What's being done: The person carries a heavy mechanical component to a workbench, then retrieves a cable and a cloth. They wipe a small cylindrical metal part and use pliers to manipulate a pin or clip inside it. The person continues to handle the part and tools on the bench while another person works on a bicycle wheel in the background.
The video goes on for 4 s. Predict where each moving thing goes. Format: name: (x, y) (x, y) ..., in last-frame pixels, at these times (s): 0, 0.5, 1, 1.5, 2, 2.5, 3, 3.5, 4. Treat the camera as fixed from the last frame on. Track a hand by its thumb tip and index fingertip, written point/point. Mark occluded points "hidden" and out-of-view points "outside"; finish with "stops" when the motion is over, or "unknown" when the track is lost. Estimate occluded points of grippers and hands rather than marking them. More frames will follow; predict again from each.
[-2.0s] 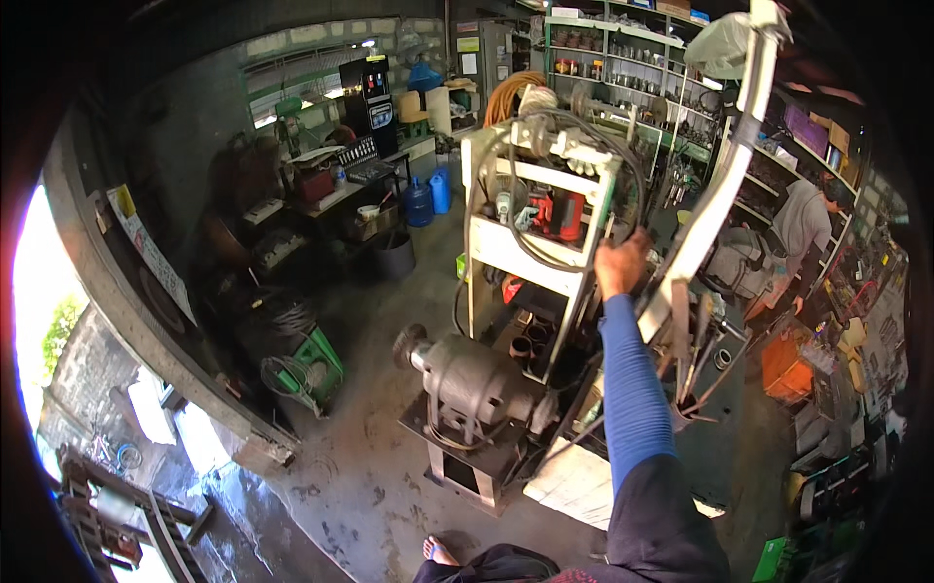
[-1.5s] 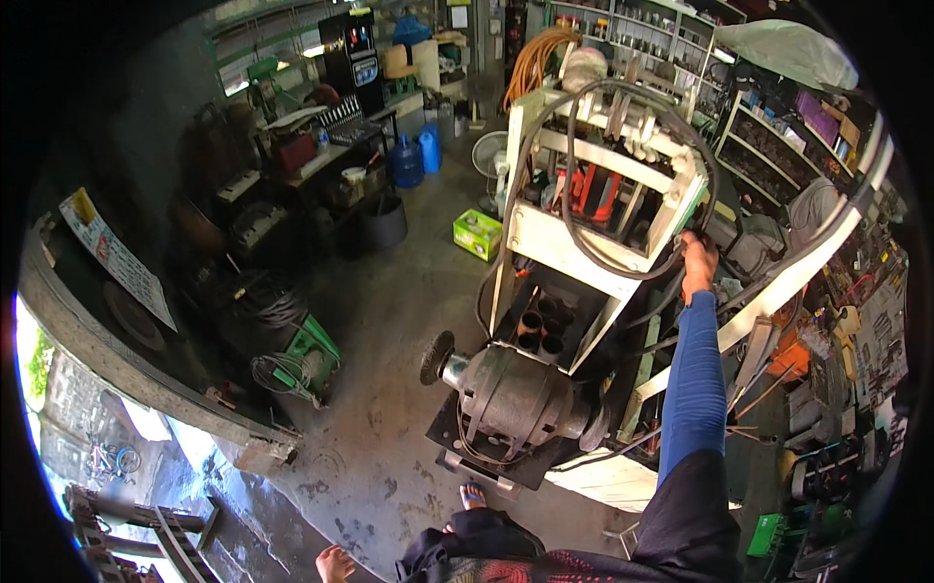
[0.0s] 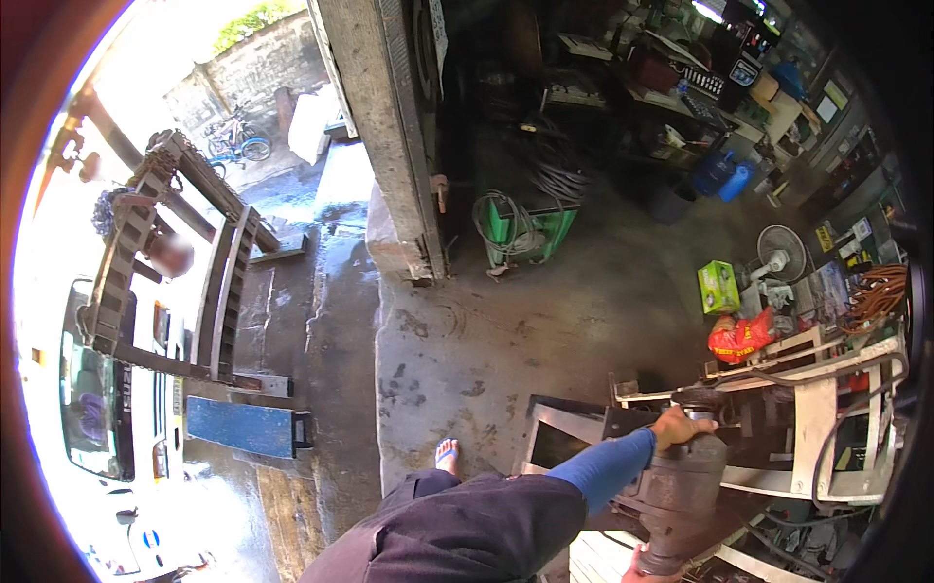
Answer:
bench grinder on metal stand: (680, 488) (663, 468) (456, 481) (371, 533) (395, 515) (371, 387) (351, 336) (390, 400) (410, 318)
left hand: (716, 423)/(704, 418) (685, 423)/(669, 419) (374, 460)/(397, 444) outside/(335, 554) outside/(405, 563) (393, 473)/(369, 454) (329, 400)/(329, 398) (436, 472)/(409, 465) (456, 370)/(432, 380)
right hand: (693, 545)/(685, 538) (687, 551)/(679, 535) (585, 496)/(566, 489) (385, 450)/(379, 451) (327, 453)/(336, 458) (326, 302)/(333, 310) (343, 243)/(344, 256) (320, 332)/(326, 341) (341, 255)/(348, 263)

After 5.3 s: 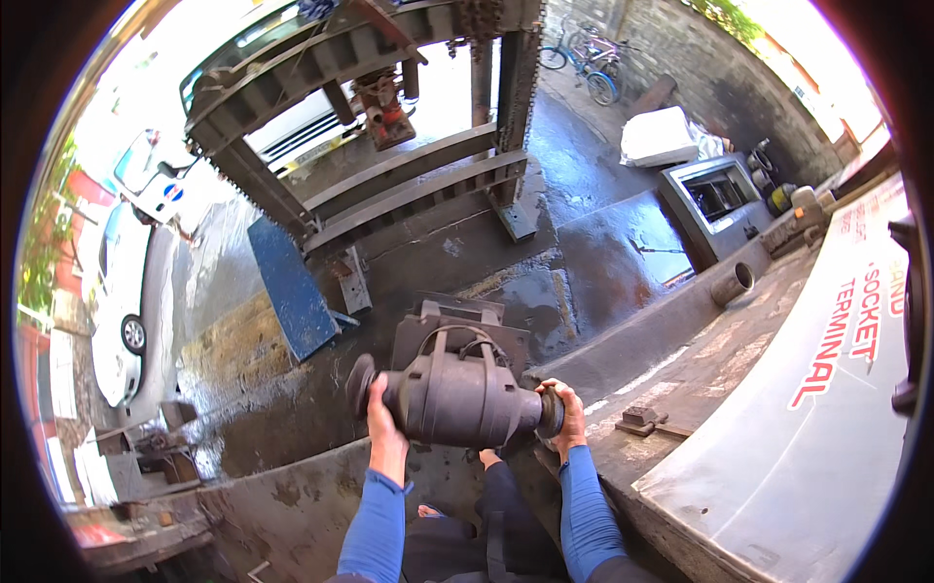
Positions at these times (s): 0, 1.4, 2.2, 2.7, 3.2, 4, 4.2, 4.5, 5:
bench grinder on metal stand: (455, 395) (589, 235) (650, 204) (646, 197) (635, 206) stops
left hand: (381, 381)/(394, 374) (575, 175)/(566, 190) (628, 157)/(618, 170) (578, 184)/(578, 199) (480, 353)/(486, 335) outside outside outside unknown
right hand: (560, 387)/(545, 381) (651, 297)/(640, 291) (712, 250)/(697, 247) (708, 247)/(691, 245) (494, 340)/(470, 322) outside outside outside outside

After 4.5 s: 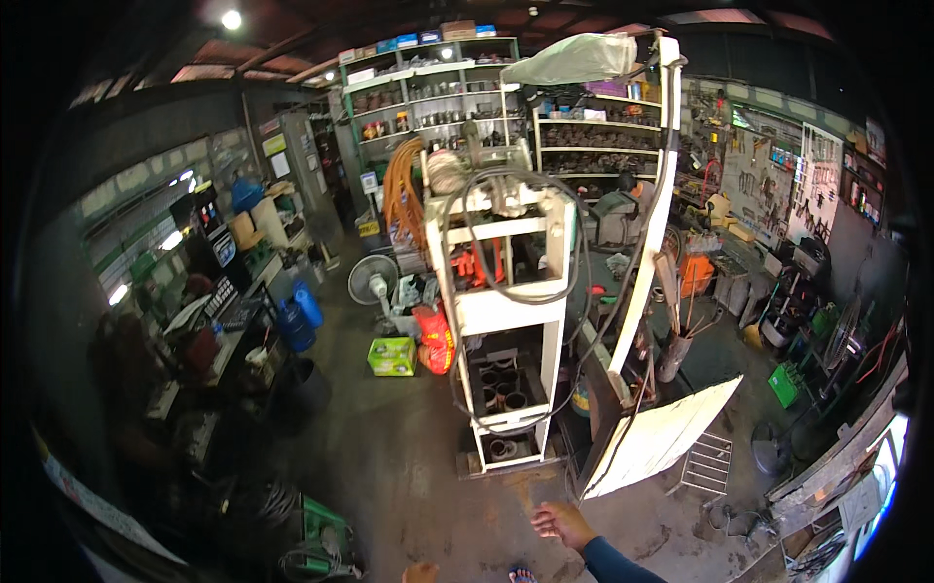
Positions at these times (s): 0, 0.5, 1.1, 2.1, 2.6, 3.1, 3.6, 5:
long black power cable: (518, 240) (518, 240) (539, 186) (426, 308) (376, 465) outside outside outside
left hand: (432, 562)/(432, 567) (478, 221)/(454, 181) (459, 207)/(453, 202) (325, 394)/(332, 391) (292, 560)/(308, 557) outside outside outside
right hand: (543, 502)/(533, 510) (554, 510)/(554, 507) (594, 309)/(604, 296) (526, 277)/(523, 251) (350, 549)/(355, 543) outside outside unknown

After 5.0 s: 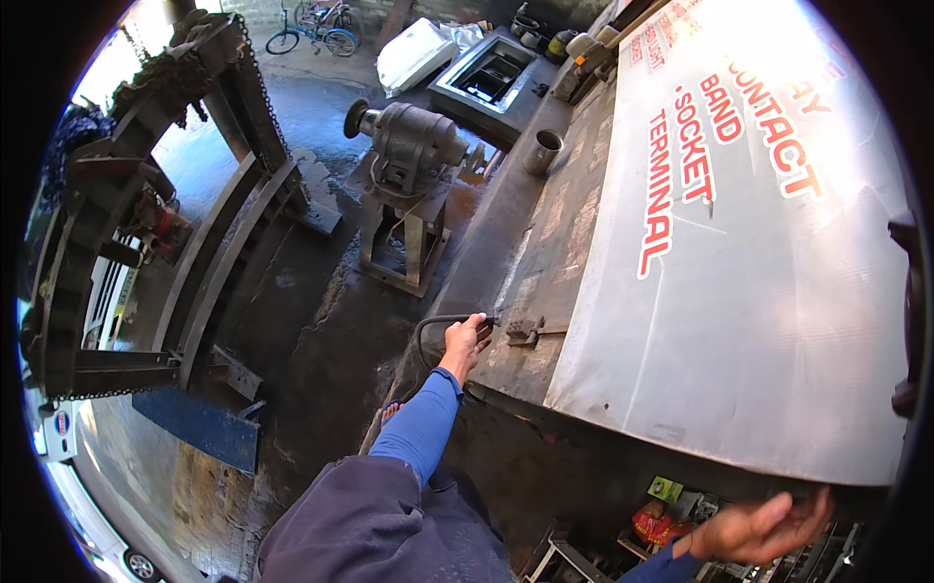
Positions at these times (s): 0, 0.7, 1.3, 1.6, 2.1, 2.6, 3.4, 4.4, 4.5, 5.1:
long black power cable: (433, 322) (450, 310) (456, 321) (464, 317) stops
thin grinder cord with plug: hidden hidden hidden hidden hidden (394, 218) hidden (351, 311) (361, 313) (349, 238)
left hand: (482, 314)/(478, 318) (501, 315)/(496, 319) (509, 329)/(501, 331) (488, 333)/(474, 340) (470, 455)/(496, 460) (384, 283)/(381, 275) (519, 182)/(515, 187) (339, 257)/(348, 266) (349, 264)/(358, 273) (437, 409)/(442, 409)
right hand: (793, 501)/(824, 488) (785, 485)/(821, 486) (782, 468)/(816, 466) (781, 472)/(816, 467) (474, 461)/(472, 441) (462, 448)/(462, 446) (407, 379)/(414, 380) (378, 338)/(370, 356) (385, 349)/(379, 366) (418, 455)/(414, 458)

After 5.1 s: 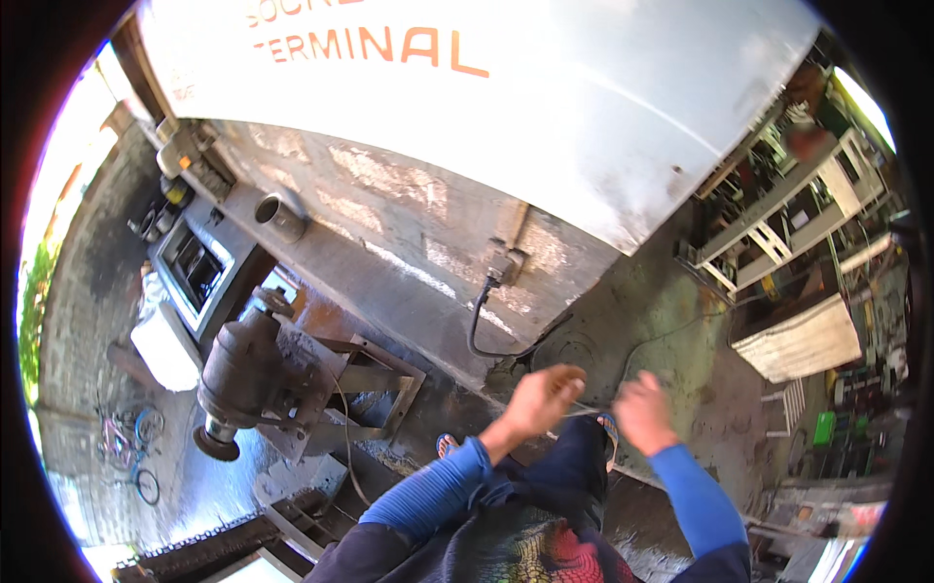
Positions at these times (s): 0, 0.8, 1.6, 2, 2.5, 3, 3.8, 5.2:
thin grinder cord with plug: (355, 466) (430, 390) (436, 366) hidden hidden hidden hidden hidden
left hand: (581, 387)/(578, 378) (438, 304)/(445, 315) (465, 282)/(467, 286) (476, 283)/(479, 286) (747, 313)/(743, 328) (848, 367)/(845, 387) (813, 399)/(809, 400) (850, 361)/(845, 360)
right hand: (623, 409)/(626, 413) (553, 425)/(558, 410) (583, 526)/(584, 529) (662, 455)/(659, 455) (805, 349)/(797, 338) (780, 447)/(781, 443) (782, 503)/(779, 506) (869, 341)/(866, 340)

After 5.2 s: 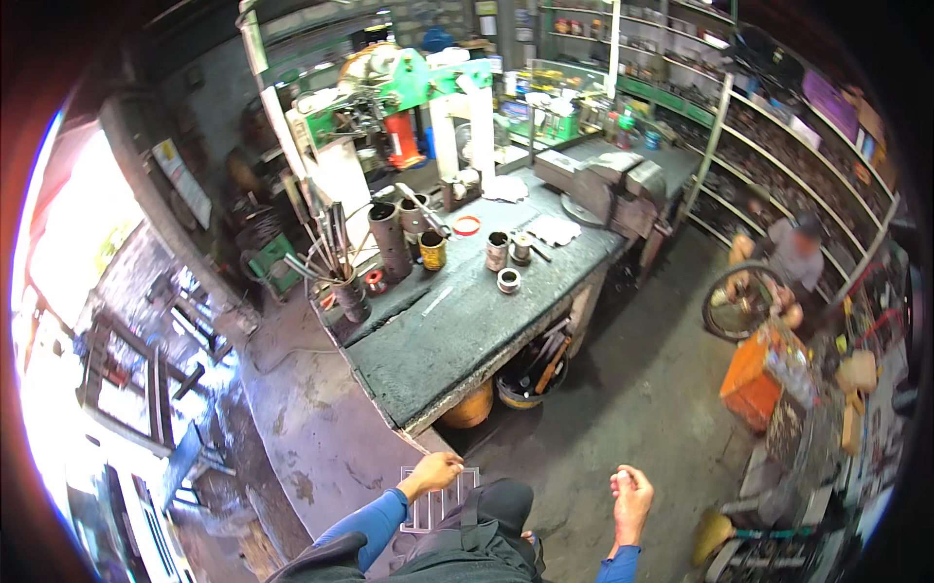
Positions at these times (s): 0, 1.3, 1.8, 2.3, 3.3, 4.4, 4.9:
stained white rag: (553, 230) (553, 230) (550, 229) (570, 207) (701, 343) (730, 329) (687, 326)
left hand: (461, 471)/(460, 466) (552, 301)/(549, 302) (536, 264)/(533, 264) (567, 240)/(562, 241) (657, 316)/(654, 320) (720, 341)/(715, 350) (679, 324)/(677, 332)
right hand: (617, 476)/(615, 471) (583, 270)/(583, 269) (555, 255)/(557, 253) (574, 218)/(566, 215) (693, 363)/(691, 366) (722, 347)/(720, 351) (775, 390)/(773, 392)

